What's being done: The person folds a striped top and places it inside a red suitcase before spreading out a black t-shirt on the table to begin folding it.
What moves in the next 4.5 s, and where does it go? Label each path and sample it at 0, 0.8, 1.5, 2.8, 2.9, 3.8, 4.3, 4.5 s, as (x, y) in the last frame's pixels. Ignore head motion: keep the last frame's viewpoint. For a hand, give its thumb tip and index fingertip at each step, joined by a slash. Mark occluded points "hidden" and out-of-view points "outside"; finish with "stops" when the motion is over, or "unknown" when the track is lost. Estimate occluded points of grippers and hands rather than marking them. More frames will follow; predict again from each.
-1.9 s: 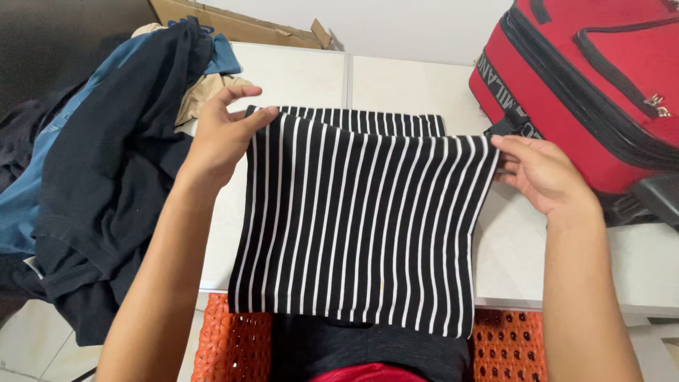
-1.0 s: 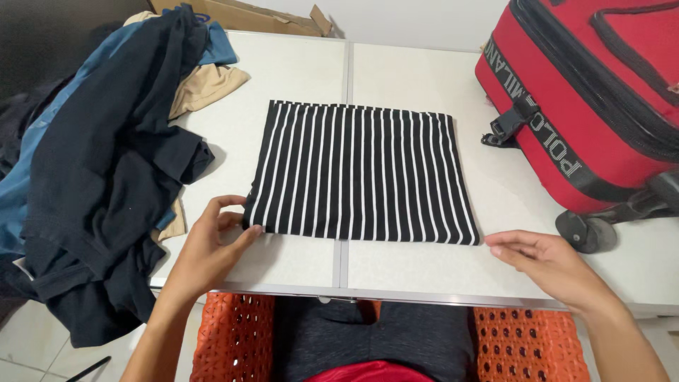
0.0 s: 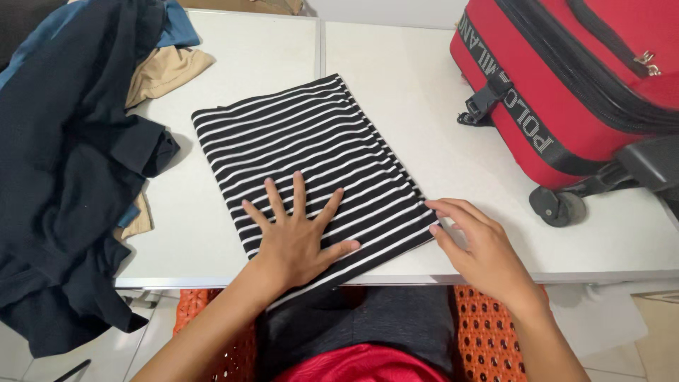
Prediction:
black and white striped top: (308, 180) (338, 139) (331, 148) (354, 175) (357, 176) (362, 175) (362, 175) (353, 176)
left hand: (358, 237)/(338, 182) (263, 207)/(271, 171) (265, 233)/(263, 198) (336, 297)/(333, 272) (331, 294)/(333, 273) (357, 269)/(375, 232) (336, 288)/(360, 253) (280, 270)/(332, 247)
right hand: (430, 231)/(425, 204) (457, 133)/(450, 116) (434, 224)/(425, 203) (483, 166)/(491, 164) (499, 152)/(506, 150) (481, 183)/(488, 174) (494, 183)/(498, 165) (482, 205)/(471, 186)

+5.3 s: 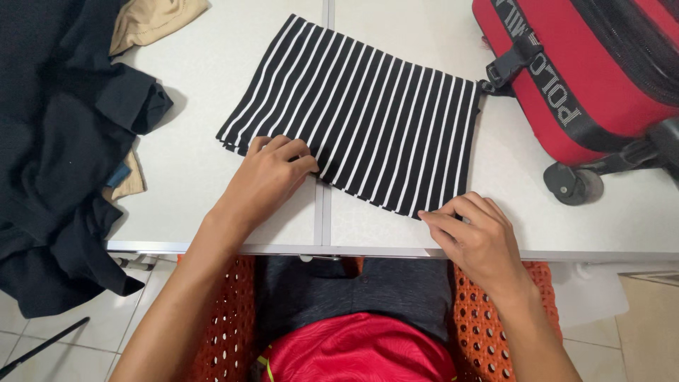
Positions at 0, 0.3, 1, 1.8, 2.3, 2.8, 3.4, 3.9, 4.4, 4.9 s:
black and white striped top: (363, 122) (365, 124) (355, 133) (334, 135) (335, 133) (339, 134) (349, 159) (345, 149) (340, 167) (341, 156)
left hand: (301, 173)/(311, 166) (251, 153)/(259, 140) (369, 199)/(361, 142) (327, 258)/(343, 212) (318, 255)/(334, 221) (313, 241)/(302, 208) (360, 126)/(357, 98) (279, 63)/(266, 43) (321, 143)/(312, 108) (300, 300)/(307, 217)
right hand: (429, 223)/(425, 215) (429, 233)/(428, 228) (358, 192)/(348, 161) (432, 231)/(423, 211) (441, 216)/(437, 211) (421, 185)/(417, 159) (386, 121)/(387, 95) (362, 72)/(376, 46) (355, 146)/(363, 109) (409, 265)/(403, 189)

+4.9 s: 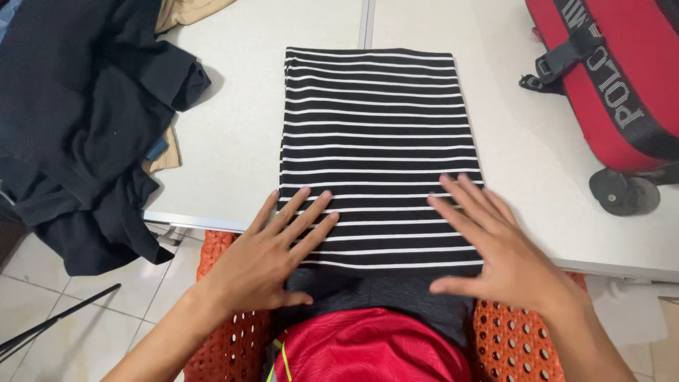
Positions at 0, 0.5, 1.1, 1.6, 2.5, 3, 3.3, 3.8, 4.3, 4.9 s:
black and white striped top: (377, 154) (410, 131) (404, 132) (390, 142) (394, 148) (395, 147) (400, 141) (391, 144) (394, 157) (423, 135)
left hand: (319, 293)/(335, 211) (334, 267)/(365, 173) (302, 228)/(311, 216) (301, 228)/(305, 218) (327, 233)/(323, 191) (328, 230)/(324, 189) (327, 229)/(325, 189) (316, 250)/(331, 223) (308, 259)/(313, 250) (312, 114)/(319, 111)
right hand: (434, 272)/(436, 194) (446, 266)/(459, 183) (322, 228)/(331, 208) (308, 230)/(311, 212) (317, 152)/(317, 130) (325, 110)/(335, 78) (318, 97)/(331, 64) (345, 106)/(361, 58) (476, 279)/(465, 237) (553, 134)/(555, 108)

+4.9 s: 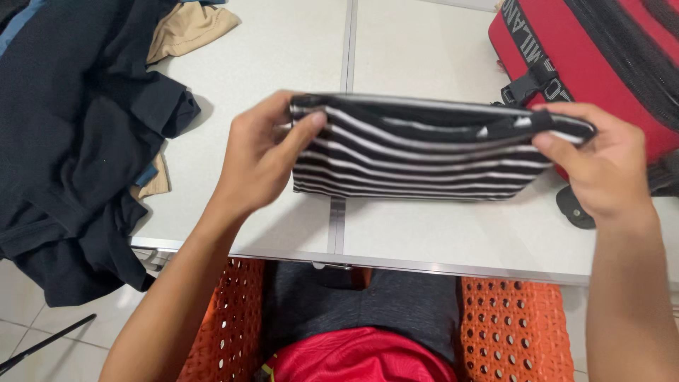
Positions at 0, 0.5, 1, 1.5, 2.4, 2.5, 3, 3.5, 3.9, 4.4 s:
black and white striped top: (419, 146) (392, 137) (393, 147) (391, 150) (395, 155) (394, 156) (390, 155) (378, 117) (390, 114) (393, 116)
left hand: (315, 128)/(321, 124) (316, 87)/(303, 89) (317, 110)/(286, 96) (303, 192)/(287, 155) (315, 103)/(302, 97) (313, 99)/(304, 93) (308, 101)/(302, 86) (338, 165)/(331, 165) (352, 170)/(364, 159) (346, 186)/(356, 172)
right hand: (534, 144)/(535, 121) (457, 103)/(465, 101) (444, 107)/(474, 82) (339, 160)/(340, 123) (359, 172)/(363, 133) (359, 173)/(362, 135) (293, 207)/(311, 177) (409, 195)/(410, 183) (439, 188)/(444, 180) (441, 189)/(442, 174)

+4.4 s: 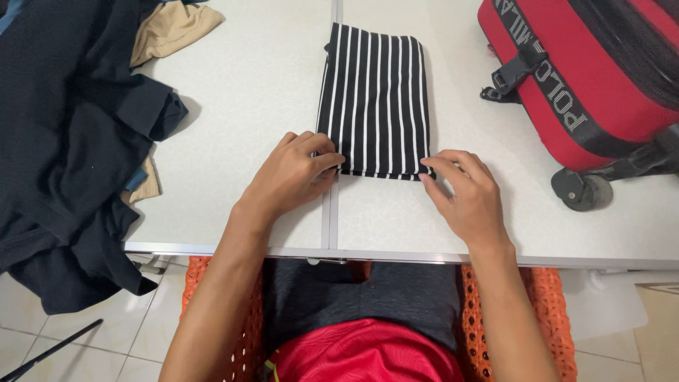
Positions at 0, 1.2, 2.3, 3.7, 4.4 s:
black and white striped top: (375, 104) (378, 110) (393, 168) (381, 196) (376, 192)
left hand: (331, 177)/(340, 162) (326, 181)/(336, 168) (404, 218)/(367, 159) (431, 142)/(436, 141) (445, 143)/(438, 130)
right hand: (426, 176)/(426, 161) (426, 192)/(425, 187) (376, 150)/(380, 115) (472, 139)/(470, 133) (419, 239)/(415, 196)

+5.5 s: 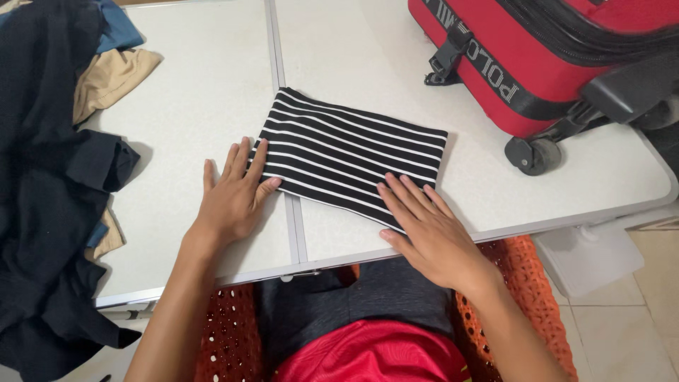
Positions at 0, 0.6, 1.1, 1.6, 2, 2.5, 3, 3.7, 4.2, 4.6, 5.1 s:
black and white striped top: (350, 157) (359, 160) (355, 162) (358, 174) (346, 165) (351, 148) (350, 149) (350, 174) (354, 172) (355, 169) (351, 175)
left hand: (275, 179)/(257, 142) (249, 160)/(251, 155) (239, 166)/(245, 148) (255, 154)/(245, 139) (353, 198)/(337, 152) (327, 221)/(334, 194) (286, 227)/(329, 185) (397, 254)/(388, 196) (400, 251)/(382, 193) (385, 228)/(389, 190) (384, 222)/(388, 184)
right hand: (384, 232)/(384, 185) (431, 247)/(418, 224) (433, 236)/(418, 227) (430, 266)/(392, 252) (385, 237)/(372, 204) (403, 224)/(393, 201) (400, 231)/(383, 213) (419, 127)/(431, 120) (424, 137)/(432, 119) (429, 124)/(440, 122) (436, 139)/(446, 130)

